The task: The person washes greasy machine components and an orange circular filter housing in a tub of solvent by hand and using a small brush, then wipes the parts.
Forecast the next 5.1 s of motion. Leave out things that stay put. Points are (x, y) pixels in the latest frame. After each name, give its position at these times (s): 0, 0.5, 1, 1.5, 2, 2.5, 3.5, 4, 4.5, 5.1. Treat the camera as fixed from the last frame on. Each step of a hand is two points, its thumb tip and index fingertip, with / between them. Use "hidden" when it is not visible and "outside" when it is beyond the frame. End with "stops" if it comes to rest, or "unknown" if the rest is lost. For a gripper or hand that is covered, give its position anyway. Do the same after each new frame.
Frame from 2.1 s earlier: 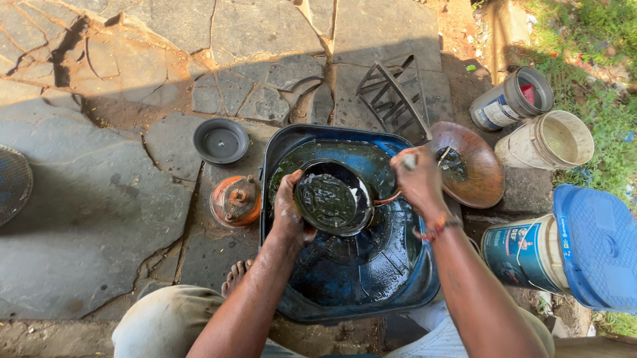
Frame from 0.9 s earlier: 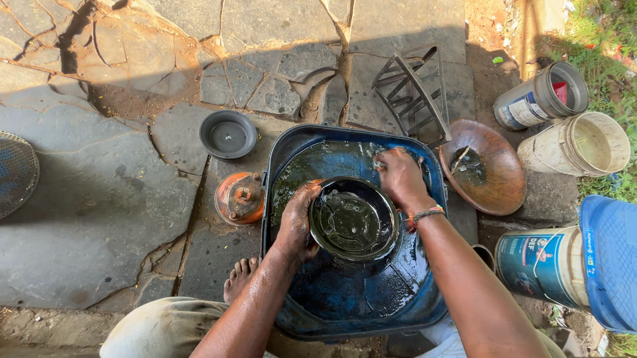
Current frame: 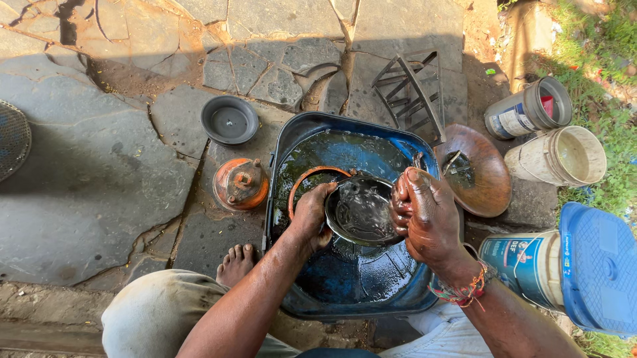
orange metal bowl with dark inside: (364, 211) (370, 206) (370, 201) (394, 175) (401, 191) (399, 189) (369, 170) (357, 160) (351, 167) (347, 162)
small grey rag: (433, 188) (439, 176) (432, 227) (456, 190) (441, 224) (439, 222) (353, 252) (349, 251) (374, 241) (429, 216)
left hand: (329, 185)/(339, 195) (332, 183)/(346, 173) (328, 184)/(343, 190) (344, 189)/(349, 181) (351, 189)/(351, 192) (360, 191)/(356, 183) (340, 179)/(330, 169) (326, 172)/(319, 165) (322, 172)/(316, 164) (316, 168)/(311, 162)
right hand: (412, 172)/(406, 199) (437, 168)/(427, 176) (410, 234)/(407, 209) (439, 183)/(439, 179) (447, 205)/(444, 202) (444, 201)/(442, 202) (344, 256)/(343, 234) (339, 256)/(336, 237) (361, 241)/(361, 229) (413, 220)/(414, 219)

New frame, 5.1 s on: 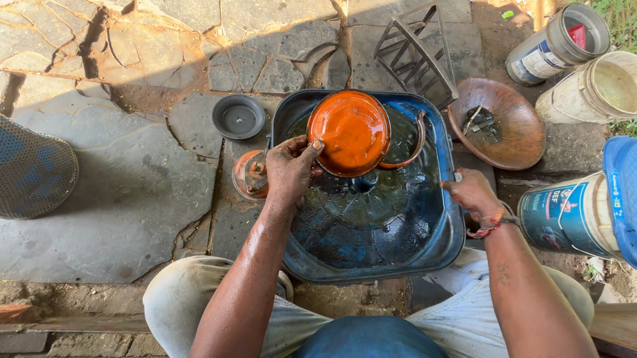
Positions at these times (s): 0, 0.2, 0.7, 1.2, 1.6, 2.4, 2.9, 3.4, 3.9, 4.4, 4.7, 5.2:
orange metal bowl with dark inside: (348, 133) (347, 135) (351, 139) (357, 145) (349, 141) (370, 145) (377, 147) (349, 137) (264, 139) (208, 164) (212, 160) (192, 187)
small grey rag: (457, 177) (458, 176) (460, 173) (464, 169) (421, 175) (421, 164) (434, 169) (430, 162) (458, 173) (490, 220) (470, 205) (429, 176)
left hand: (318, 143)/(315, 139) (318, 143)/(316, 139) (322, 145)/(319, 142) (326, 148)/(324, 145) (326, 150)/(320, 143) (343, 156)/(335, 140) (346, 155)/(336, 139) (325, 150)/(317, 136) (238, 155)/(226, 135) (191, 165)/(190, 169) (197, 164)/(196, 169) (172, 124)/(172, 119)
right hand: (439, 185)/(441, 183) (438, 193)/(433, 188) (436, 208)/(434, 211) (445, 167)/(453, 161) (407, 179)/(410, 169) (407, 171)/(411, 177) (420, 171)/(413, 162) (417, 164)/(412, 152) (437, 180)/(436, 168) (471, 198)/(479, 187) (470, 208)/(476, 195) (420, 183)/(408, 178)

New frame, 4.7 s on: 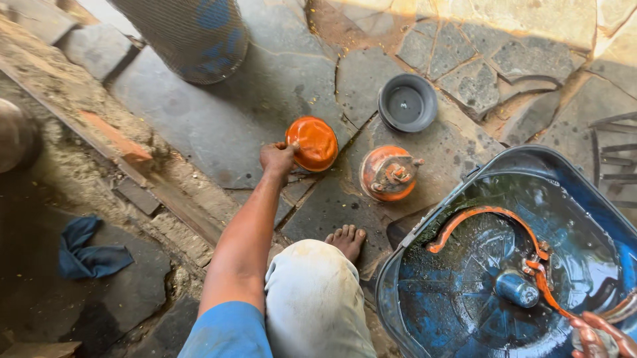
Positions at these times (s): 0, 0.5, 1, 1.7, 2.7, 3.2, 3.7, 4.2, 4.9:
orange metal bowl with dark inside: (312, 143) (303, 173) stops
small grey rag: (577, 312) (553, 266) (546, 268) (500, 222) (505, 194) (515, 222) (525, 229) (525, 224) (516, 220)
orange hinged clamp ring: (538, 261) (538, 261) (540, 229) (487, 233) (488, 247) stops
long metal bolt: hidden hidden hidden hidden (473, 198) (494, 210) (500, 219) (499, 220) (495, 224)
left hand: (297, 142)/(294, 145) (316, 110)/(314, 103) (517, 212)/(509, 208) (489, 241)/(463, 212) (459, 199)/(462, 187) (491, 212)/(489, 206) (490, 219)/(484, 224) (492, 209)/(483, 226) (492, 209)/(484, 234)
right hand: (571, 313)/(580, 299) (536, 268)/(524, 256) (540, 262)/(542, 254) (495, 224)/(497, 218) (504, 212)/(507, 186) (495, 219)/(493, 204) (513, 231)/(516, 220) (520, 222)/(521, 228) (516, 224)/(515, 224)

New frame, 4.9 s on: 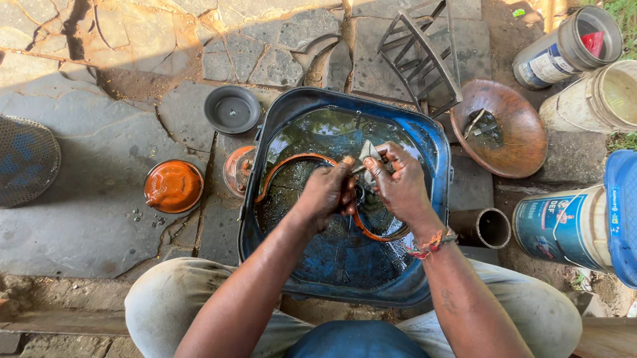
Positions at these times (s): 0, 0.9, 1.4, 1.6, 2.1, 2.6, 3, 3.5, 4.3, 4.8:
small grey rag: (369, 159) (378, 167) (373, 174) (374, 174) (374, 171) (378, 174) (372, 167) (368, 162) (397, 169) (370, 174)
long metal bolt: (357, 168) (354, 160) (363, 170) (361, 170) (365, 169) (366, 171) (352, 159) (337, 142) (363, 156) (358, 167)
left hand: (352, 156)/(354, 180) (350, 165)/(349, 163) (358, 161)/(346, 176) (360, 164)/(351, 167) (360, 167)/(344, 183) (363, 161)/(349, 174) (344, 153)/(346, 176) (323, 147)/(339, 160) (351, 160)/(349, 165) (350, 156)/(346, 179)
right hand: (370, 162)/(371, 162) (374, 178)/(370, 152) (376, 179)/(370, 167) (377, 179)/(370, 166) (380, 178)/(372, 166) (381, 178)/(373, 166) (380, 172)/(376, 159) (383, 154)/(375, 145) (386, 171)/(380, 161) (367, 180)/(362, 166)

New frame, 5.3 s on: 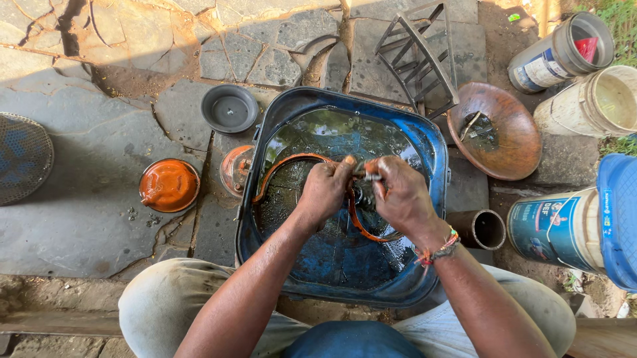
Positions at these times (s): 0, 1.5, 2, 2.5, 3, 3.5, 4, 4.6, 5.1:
small grey rag: (370, 175) (370, 187) (383, 181) (379, 187) (384, 174) (393, 168) (370, 179) (367, 185) (379, 183)
long metal bolt: (358, 169) (360, 180) (365, 175) (367, 176) (351, 155) (359, 156) (360, 181) (362, 174) (364, 172)
left hand: (352, 158)/(353, 182) (353, 175)/(351, 168) (355, 172)/(347, 171) (356, 172)/(349, 176) (339, 156)/(337, 174) (345, 159)/(336, 170) (352, 160)/(347, 191) (355, 169)/(348, 172) (359, 161)/(352, 177)
right hand: (373, 179)/(373, 170) (367, 185)/(370, 176) (383, 186)/(375, 182) (384, 187)/(378, 179) (384, 186)/(377, 171) (386, 173)/(381, 160) (371, 165)/(371, 162) (377, 171)/(373, 168) (374, 174)/(367, 168)

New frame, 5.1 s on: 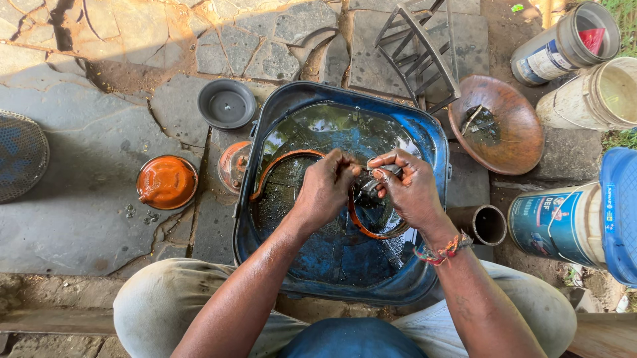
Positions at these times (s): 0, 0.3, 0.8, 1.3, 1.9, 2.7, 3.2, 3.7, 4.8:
small grey rag: (379, 179) (394, 142) (379, 140) (360, 110) (361, 142) (369, 171) (373, 163) hidden (391, 162)
long metal bolt: (363, 168) (353, 152) (342, 146) (336, 143) (338, 140) (358, 169) (366, 166) (352, 149) (361, 155)
left hand: (359, 158)/(352, 174) (342, 151)/(342, 169) (332, 146)/(329, 166) (329, 145)/(327, 165) (329, 149)/(324, 155) (355, 165)/(361, 182) (365, 174)/(362, 179) (341, 153)/(344, 169) (343, 147)/(349, 168)
right hand: (374, 170)/(367, 164) (388, 149)/(388, 129) (384, 140)/(390, 129) (355, 131)/(360, 115) (364, 138)/(359, 130) (394, 120)/(381, 157) (380, 129)/(372, 126) (366, 163)/(364, 144) (384, 158)/(382, 143)

